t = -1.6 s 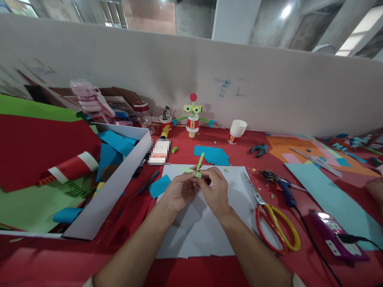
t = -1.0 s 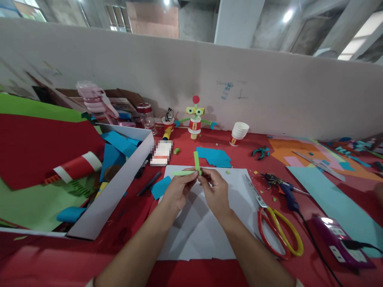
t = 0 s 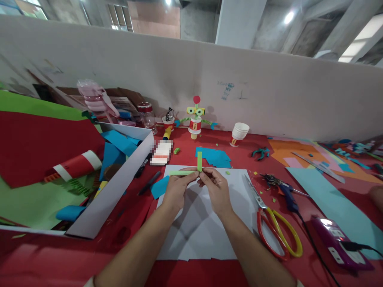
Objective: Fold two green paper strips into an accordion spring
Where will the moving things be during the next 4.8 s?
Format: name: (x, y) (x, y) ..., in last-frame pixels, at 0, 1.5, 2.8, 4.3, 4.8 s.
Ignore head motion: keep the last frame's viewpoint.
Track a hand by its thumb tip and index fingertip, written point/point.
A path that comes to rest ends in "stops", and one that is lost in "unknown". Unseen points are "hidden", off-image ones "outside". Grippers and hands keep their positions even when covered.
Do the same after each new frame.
left hand: (200, 172)/(199, 172) (200, 173)/(196, 171) (197, 173)/(196, 172) (203, 177)/(196, 171) (197, 174)/(192, 168)

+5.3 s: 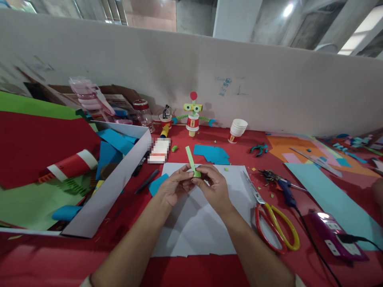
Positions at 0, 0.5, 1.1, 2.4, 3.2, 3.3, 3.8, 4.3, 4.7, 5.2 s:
right hand: (195, 177)/(194, 172) (195, 177)/(194, 172) (201, 169)/(200, 172) (200, 170)/(202, 170) (197, 173)/(199, 173) (197, 174)/(198, 172) (200, 174)/(197, 173) (199, 171)/(197, 172) (200, 170)/(200, 177) (200, 169)/(200, 177)

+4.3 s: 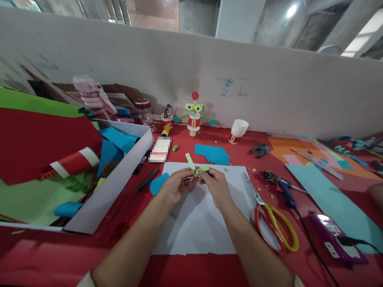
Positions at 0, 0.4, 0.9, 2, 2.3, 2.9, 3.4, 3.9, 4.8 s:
left hand: (194, 171)/(196, 168) (197, 172)/(198, 170) (195, 169)/(198, 171) (197, 171)/(193, 167) (195, 169)/(189, 164) (197, 170)/(192, 168) (204, 176)/(201, 173) (201, 176)/(197, 168) (201, 178)/(203, 175)

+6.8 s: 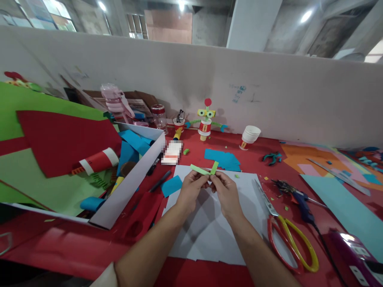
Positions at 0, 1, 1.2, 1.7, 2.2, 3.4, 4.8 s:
left hand: (211, 176)/(209, 174) (213, 179)/(211, 175) (212, 181)/(213, 175) (180, 161)/(174, 147) (185, 159)/(185, 148) (210, 176)/(207, 175) (211, 175)/(210, 171)
right hand: (212, 175)/(208, 175) (214, 175)/(213, 175) (215, 175)/(215, 175) (216, 174)/(216, 176) (217, 173)/(217, 175) (213, 176)/(213, 177) (211, 176)/(211, 174)

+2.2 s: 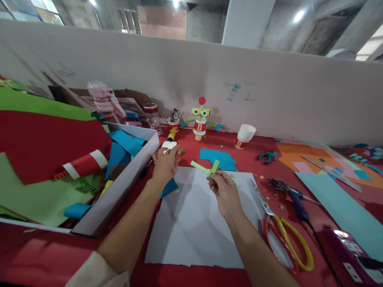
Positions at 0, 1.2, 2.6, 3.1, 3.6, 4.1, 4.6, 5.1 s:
green paper strips folded into an accordion spring: (211, 172) (205, 176) (205, 175) (203, 175) (201, 176) (203, 179) (201, 181) (202, 182)
left hand: (180, 159)/(180, 148) (205, 177)/(202, 176) (206, 176)/(205, 172) (206, 176)/(206, 175) (204, 179)/(204, 177) (202, 183)/(205, 177) (201, 185)/(201, 175) (203, 186)/(201, 176)
right hand: (212, 174)/(212, 176) (207, 177)/(208, 178) (206, 176)/(206, 175) (205, 179)/(205, 177) (198, 185)/(198, 182) (199, 187)/(199, 186) stops

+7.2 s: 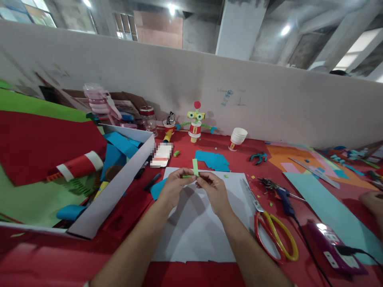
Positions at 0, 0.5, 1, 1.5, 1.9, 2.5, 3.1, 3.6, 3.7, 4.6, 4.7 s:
left hand: (197, 177)/(192, 174) (198, 176)/(195, 177) (198, 175)/(195, 176) (197, 179)/(196, 171) (199, 178)/(197, 174) (197, 174)/(195, 172) (199, 177)/(198, 174) (200, 180)/(202, 176) (200, 180)/(202, 176) (199, 178)/(196, 178) (198, 179)/(196, 177)

